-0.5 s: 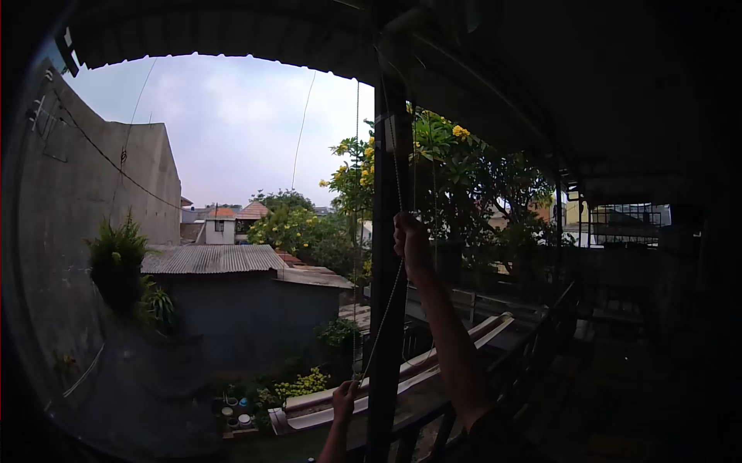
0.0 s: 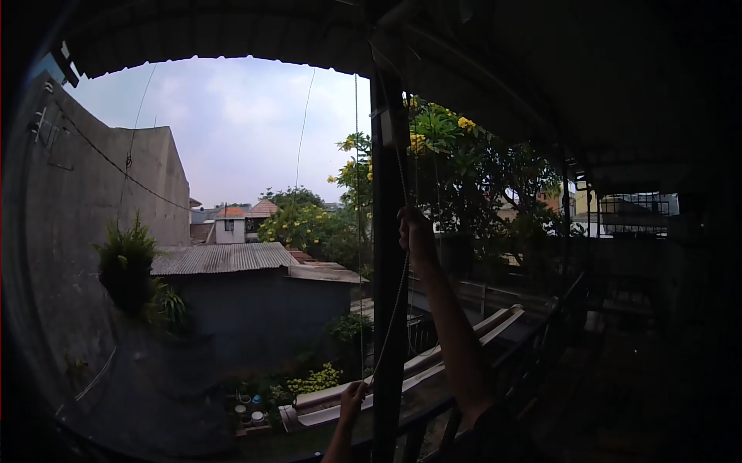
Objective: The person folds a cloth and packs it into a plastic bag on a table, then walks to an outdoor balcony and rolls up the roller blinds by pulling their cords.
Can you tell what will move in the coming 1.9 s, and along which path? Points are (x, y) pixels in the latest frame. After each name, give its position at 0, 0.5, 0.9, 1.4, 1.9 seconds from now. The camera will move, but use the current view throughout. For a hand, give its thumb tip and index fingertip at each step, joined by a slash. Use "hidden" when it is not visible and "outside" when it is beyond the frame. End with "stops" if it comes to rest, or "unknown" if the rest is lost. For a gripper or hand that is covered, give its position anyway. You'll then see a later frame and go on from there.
white beaded blind pull cord: (406, 206) (385, 249) (399, 298) (391, 293) hidden
left hand: (364, 384)/(367, 386) (362, 390)/(365, 394) (349, 426)/(354, 432) outside outside
right hand: (407, 207)/(398, 219) (389, 361)/(385, 362) (390, 401)/(384, 400) outside outside

